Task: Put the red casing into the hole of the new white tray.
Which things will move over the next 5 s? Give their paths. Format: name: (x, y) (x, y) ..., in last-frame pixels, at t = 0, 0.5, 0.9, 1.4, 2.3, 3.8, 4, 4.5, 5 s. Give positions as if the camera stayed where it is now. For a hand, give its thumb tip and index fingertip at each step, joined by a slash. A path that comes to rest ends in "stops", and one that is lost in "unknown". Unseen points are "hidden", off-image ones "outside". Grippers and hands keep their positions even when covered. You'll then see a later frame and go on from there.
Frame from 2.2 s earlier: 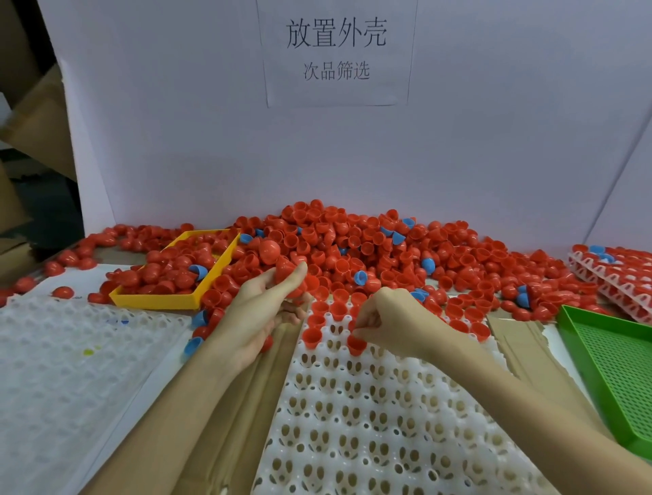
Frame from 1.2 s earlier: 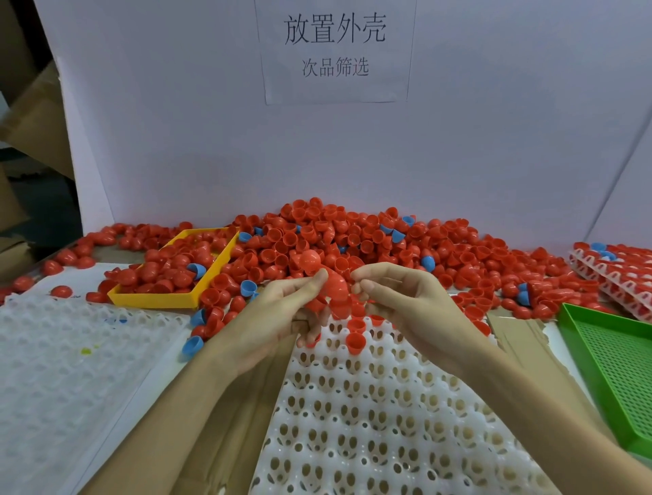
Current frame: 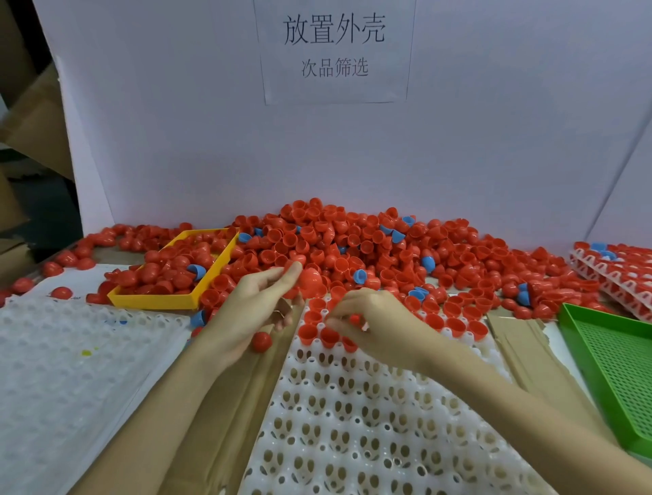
bunch of red casings: (307, 283) (334, 302) (330, 294) (337, 303) (332, 300) hidden hidden hidden hidden
red casing: hidden (350, 301) (377, 326) (374, 344) stops
red casing: hidden hidden hidden hidden (389, 324) (393, 347) stops
red casing: hidden hidden hidden hidden hidden hidden hidden (383, 272) (402, 286)
left hand: (302, 266)/(312, 286) (357, 316)/(360, 275) (343, 300)/(347, 266) (349, 314)/(342, 274) (330, 274)/(341, 269) (398, 256)/(401, 250) (385, 269)/(401, 261) (397, 271)/(396, 264) (409, 299)/(411, 265)
right hand: (329, 320)/(329, 323) (357, 297)/(357, 300) (382, 319)/(376, 310) (377, 322)/(368, 318) (390, 315)/(379, 307) (493, 288)/(478, 293) (493, 288)/(479, 296) (494, 289)/(480, 295) (490, 279)/(479, 282)

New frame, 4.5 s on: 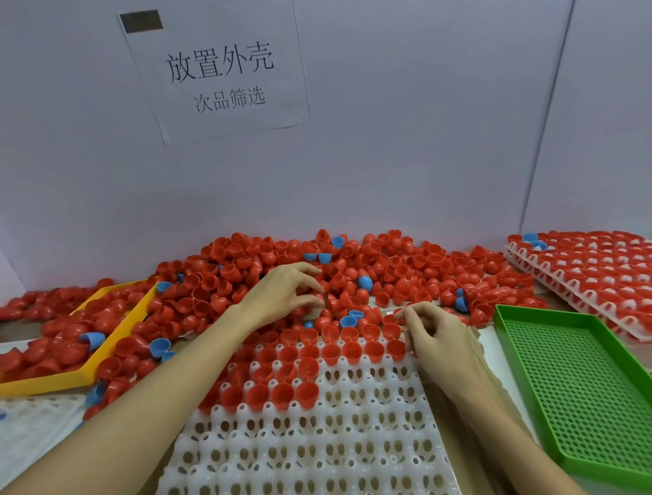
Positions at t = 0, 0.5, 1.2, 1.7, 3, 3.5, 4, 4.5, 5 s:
red casing: (309, 303) (294, 328) (297, 362) (225, 332) (304, 403) (332, 393) stops
red casing: hidden hidden (327, 348) (357, 327) (308, 373) (331, 373) stops
left hand: (321, 300)/(322, 292) (302, 343)/(301, 304) (290, 375)/(291, 334) (233, 346)/(235, 319) (302, 393)/(310, 376) (337, 371)/(345, 364) (334, 370)/(338, 377) (211, 348)/(225, 341) (211, 348)/(222, 341)
right hand: (410, 308)/(396, 317) (391, 303)/(379, 309) (322, 357)/(317, 334) (372, 315)/(361, 304) (325, 354)/(320, 333) (382, 322)/(371, 318) (382, 322)/(370, 318) (392, 319)/(376, 319) (373, 305)/(355, 298)

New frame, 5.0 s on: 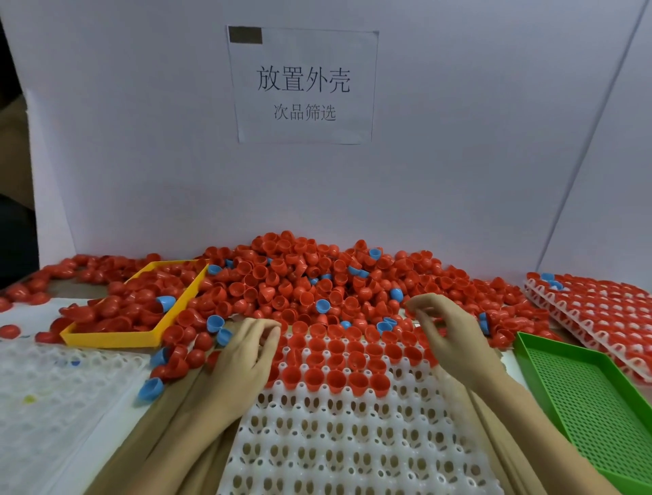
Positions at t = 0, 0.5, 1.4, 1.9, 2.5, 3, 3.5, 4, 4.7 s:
red casing: hidden (367, 314) (354, 345) (368, 369) (420, 366) (429, 383) (414, 385) stops
red casing: hidden hidden (369, 350) (375, 368) (385, 355) (399, 368) stops
left hand: (276, 329)/(281, 325) (271, 327)/(278, 332) (346, 342)/(355, 328) (360, 386)/(353, 390) (381, 380)/(390, 361) (399, 369)/(407, 368) (315, 338)/(319, 318) (285, 336)/(289, 316) (290, 326)/(293, 316)
right hand: (421, 314)/(406, 305) (388, 310)/(368, 305) (376, 346)/(366, 317) (390, 334)/(379, 322) (441, 325)/(431, 308) (451, 326)/(443, 309) (442, 329)/(431, 316) (423, 319)/(397, 308) (416, 300)/(412, 288)

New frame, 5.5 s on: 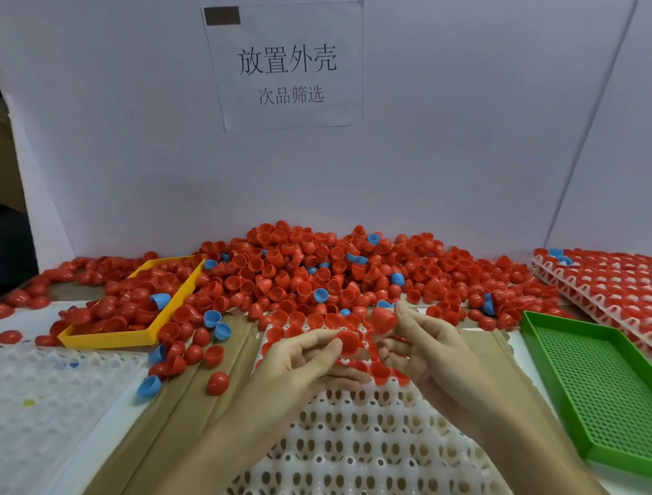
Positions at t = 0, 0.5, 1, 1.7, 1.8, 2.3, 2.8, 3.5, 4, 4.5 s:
red casing: (348, 342) (257, 305) (238, 299) hidden hidden hidden hidden hidden hidden hidden
red casing: hidden hidden hidden (276, 279) (274, 277) (346, 354) (345, 354) (347, 357) (432, 337) (424, 368)
left hand: (341, 342)/(358, 336) (253, 293)/(266, 287) (237, 303)/(236, 289) (274, 286)/(279, 280) (280, 282)/(281, 275) (346, 361)/(354, 354) (333, 352)/(344, 342) (347, 364)/(345, 340) (294, 334)/(294, 320) (288, 340)/(288, 323)
right hand: (396, 306)/(369, 321) (397, 318)/(384, 317) (400, 321)/(386, 332) (413, 319)/(399, 329) (412, 318)/(398, 329) (370, 356)/(359, 337) (422, 296)/(442, 255) (365, 366)/(354, 343) (434, 333)/(427, 325) (415, 353)/(413, 353)

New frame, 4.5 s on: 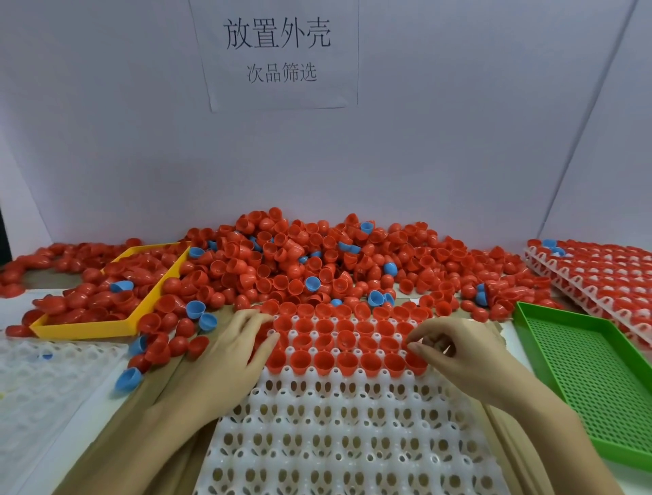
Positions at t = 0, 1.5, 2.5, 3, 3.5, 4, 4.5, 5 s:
red casing: hidden (393, 282) (336, 343) (441, 356) (439, 364) stops
red casing: hidden hidden hidden hidden hidden hidden (426, 292) (405, 282)
left hand: (276, 331)/(277, 313) (270, 322)/(276, 307) (343, 370)/(350, 317) (302, 325)/(303, 281) (272, 327)/(272, 308) (258, 313)/(262, 300) (260, 316)/(263, 306) (262, 319)/(266, 308)
right hand: (408, 345)/(406, 344) (408, 284)/(401, 272) (361, 345)/(344, 331) (440, 351)/(435, 344) (429, 359)/(428, 356) (454, 300)/(436, 280) (421, 296)/(415, 290) (408, 283)/(409, 279)

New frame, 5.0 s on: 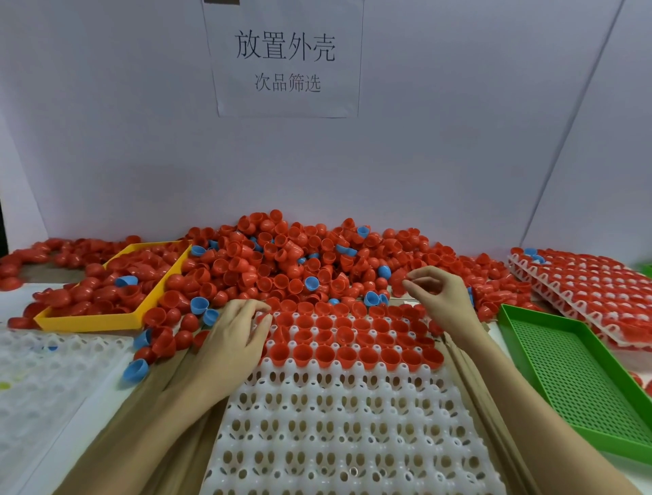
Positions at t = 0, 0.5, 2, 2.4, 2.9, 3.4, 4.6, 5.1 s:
red casing: (400, 283) (342, 323) (248, 373) (246, 393) (246, 397) (246, 397) (246, 397) hidden
red casing: hidden (353, 317) (252, 358) (248, 373) (253, 373) (253, 372) hidden hidden
left hand: (267, 314)/(270, 304) (348, 333)/(345, 313) (254, 377)/(259, 355) (252, 383)/(254, 380) (264, 360)/(263, 355) (242, 310)/(243, 316) unknown
right hand: (403, 284)/(405, 280) (356, 328)/(352, 329) (412, 297)/(398, 294) (413, 298)/(398, 296) (407, 297)/(392, 291) (346, 289)/(332, 287) unknown

